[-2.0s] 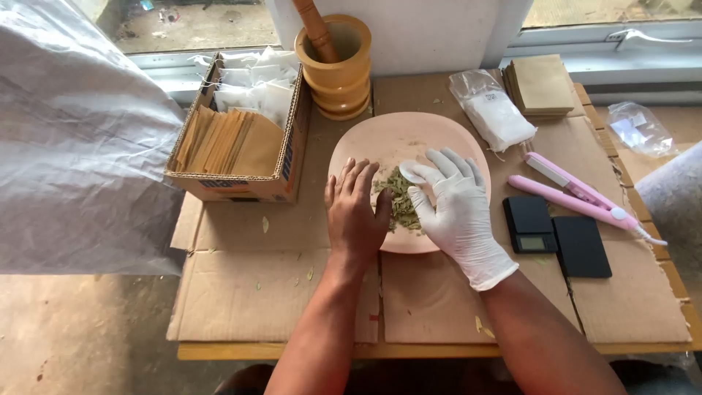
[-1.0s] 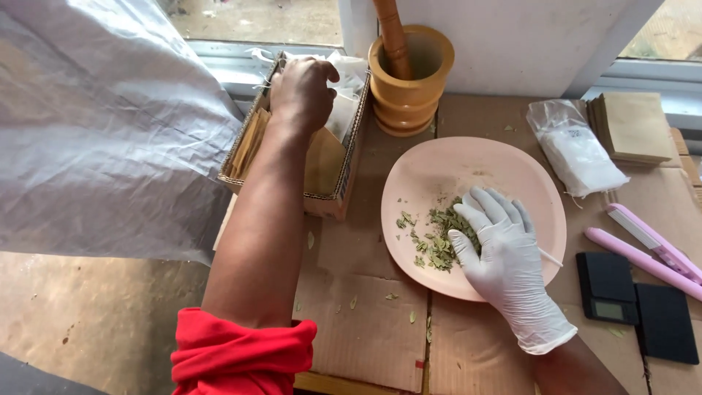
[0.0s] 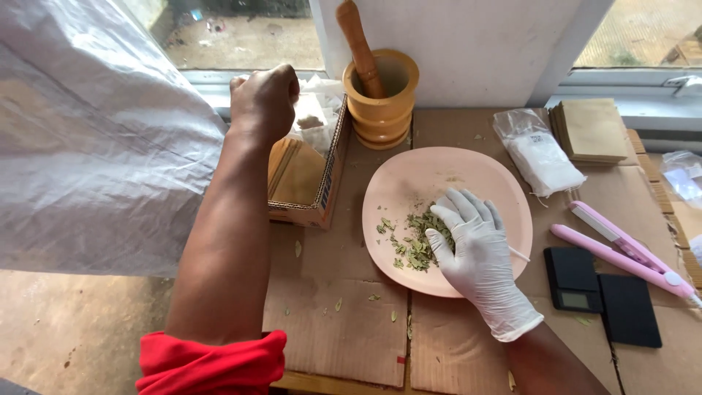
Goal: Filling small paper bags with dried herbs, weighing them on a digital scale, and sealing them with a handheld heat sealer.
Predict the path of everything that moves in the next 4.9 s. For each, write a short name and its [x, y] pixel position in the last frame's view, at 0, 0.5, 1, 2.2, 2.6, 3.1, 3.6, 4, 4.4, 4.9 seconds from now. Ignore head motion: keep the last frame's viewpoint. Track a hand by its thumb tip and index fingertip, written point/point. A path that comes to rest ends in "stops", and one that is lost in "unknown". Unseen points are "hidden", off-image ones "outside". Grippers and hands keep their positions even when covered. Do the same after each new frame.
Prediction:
white herb-filled tea bag: [308, 114] [370, 201] [446, 230] [440, 224] [439, 225] [442, 230] stops
left hand: [277, 95]/[293, 99] [354, 181]/[362, 171] [434, 218]/[435, 200] [445, 239]/[430, 208] [442, 236]/[437, 230] [441, 238]/[436, 225] [447, 240]/[441, 226] stops
right hand: [432, 233]/[432, 209] [438, 236]/[444, 212] [457, 231]/[470, 204] [506, 222]/[512, 200] [582, 308]/[590, 285] [577, 319]/[602, 297] [571, 316]/[592, 297] [574, 318]/[607, 289] stops

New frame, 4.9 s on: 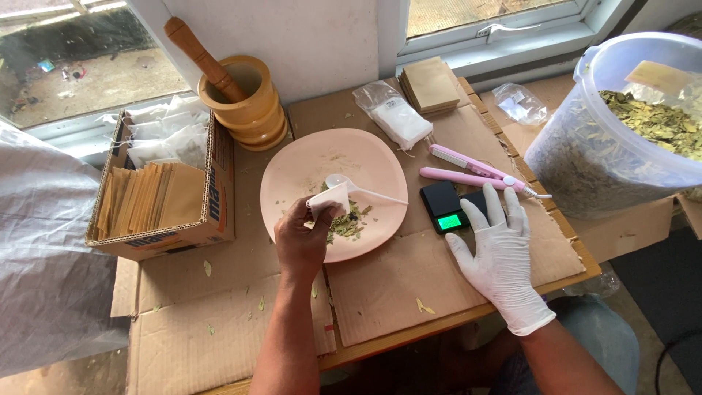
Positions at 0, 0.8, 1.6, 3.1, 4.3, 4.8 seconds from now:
pink handheld heat sealer: [474, 172] [474, 172] [471, 171] [479, 151] stops
black digital pocket scale: [443, 206] [443, 206] [443, 206] [443, 206] [432, 195] [434, 195]
plastic pack of empty white tea bags: [394, 116] [394, 116] [394, 116] [389, 103] stops
right hand: [450, 237]/[464, 203] [441, 219]/[456, 186] [479, 182]/[479, 162] [402, 132]/[400, 121] [439, 225]/[416, 176] [491, 247]/[459, 184]

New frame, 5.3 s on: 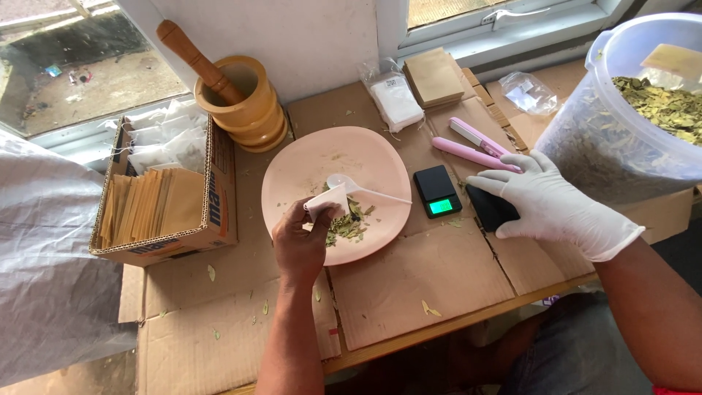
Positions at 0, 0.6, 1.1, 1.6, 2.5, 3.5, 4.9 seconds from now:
white herb-filled tea bag: [328, 204] [329, 203] [370, 186] [428, 162] [433, 170] stops
black scale cover: [491, 205] [478, 195] stops
left hand: [334, 209]/[329, 207] [334, 209]/[326, 200] [368, 204]/[358, 186] [342, 196]/[324, 175] [317, 191]/[297, 173] stops
right hand: [502, 237]/[469, 182] [449, 192]/[442, 161] [402, 191]/[396, 160] [431, 167]/[427, 134] [440, 170]/[440, 140] [477, 144]/[482, 121] [476, 146]/[480, 122]

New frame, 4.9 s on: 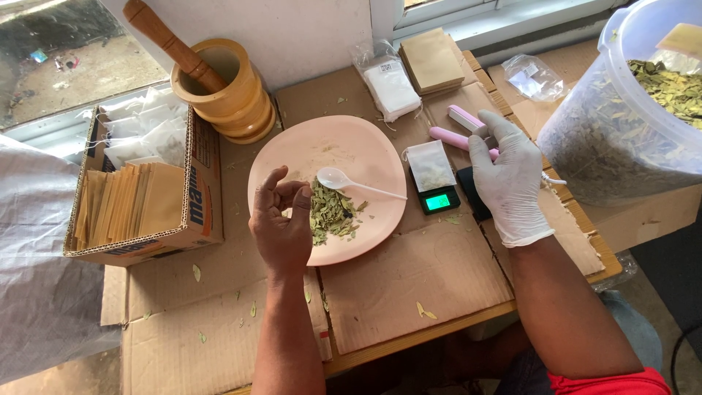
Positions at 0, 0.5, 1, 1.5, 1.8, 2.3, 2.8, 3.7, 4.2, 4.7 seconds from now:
white herb-filled tea bag: [430, 166] [430, 166] [428, 167] [354, 188] [306, 219] [283, 194] [282, 193] [291, 197] [293, 200] [302, 206]
pink handheld heat sealer: [467, 133] [467, 133] [467, 133] [467, 133] [467, 133] [467, 133] [459, 142] [240, 197] [253, 199] [263, 196]
left hand: [304, 189]/[282, 170] [304, 190]/[282, 170] [305, 190]/[285, 172] [313, 194]/[306, 171] [314, 206]/[312, 173] [282, 191]/[284, 183] [279, 190]/[278, 187] [292, 190]/[290, 184] [287, 189]/[292, 183] [292, 189]/[297, 186]
right hand: [476, 137]/[480, 111] [436, 142]/[425, 133] [430, 143]/[416, 140] [357, 158]/[345, 171] [298, 195]/[292, 213] [421, 133]/[435, 107] [471, 151]/[475, 129] [355, 186]/[333, 143] [326, 202]/[313, 162] [329, 197]/[318, 168]

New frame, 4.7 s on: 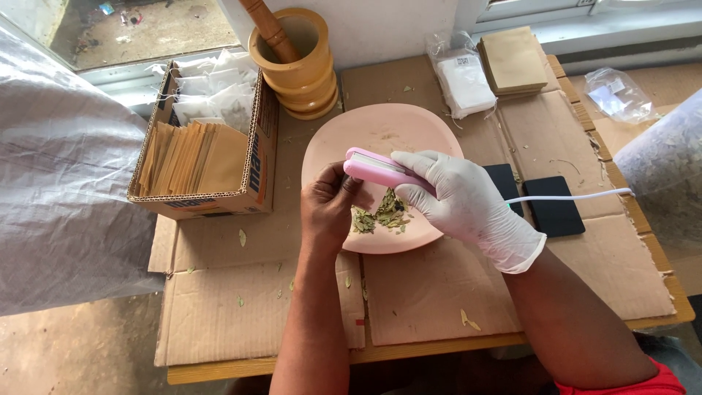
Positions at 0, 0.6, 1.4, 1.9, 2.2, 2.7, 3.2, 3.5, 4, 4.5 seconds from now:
pink handheld heat sealer: [395, 173] [398, 174] [400, 173] [401, 172] [401, 174] [396, 178] [403, 179] [406, 179] stops
left hand: [358, 172]/[362, 170] [360, 174]/[363, 171] [363, 175]/[366, 172] [370, 180]/[367, 160] [364, 178]/[360, 156] [363, 179]/[357, 159] [376, 183]/[370, 160] [377, 183]/[370, 157] [384, 193]/[380, 172] [384, 190]/[381, 177]
right hand: [398, 186]/[391, 155] [400, 184]/[394, 158] [399, 183]/[396, 157] [402, 180]/[398, 157] [401, 184]/[396, 159] [398, 189]/[392, 160] [396, 193]/[394, 171] [399, 191]/[397, 170] [403, 188]/[404, 170] [403, 187]/[404, 171]

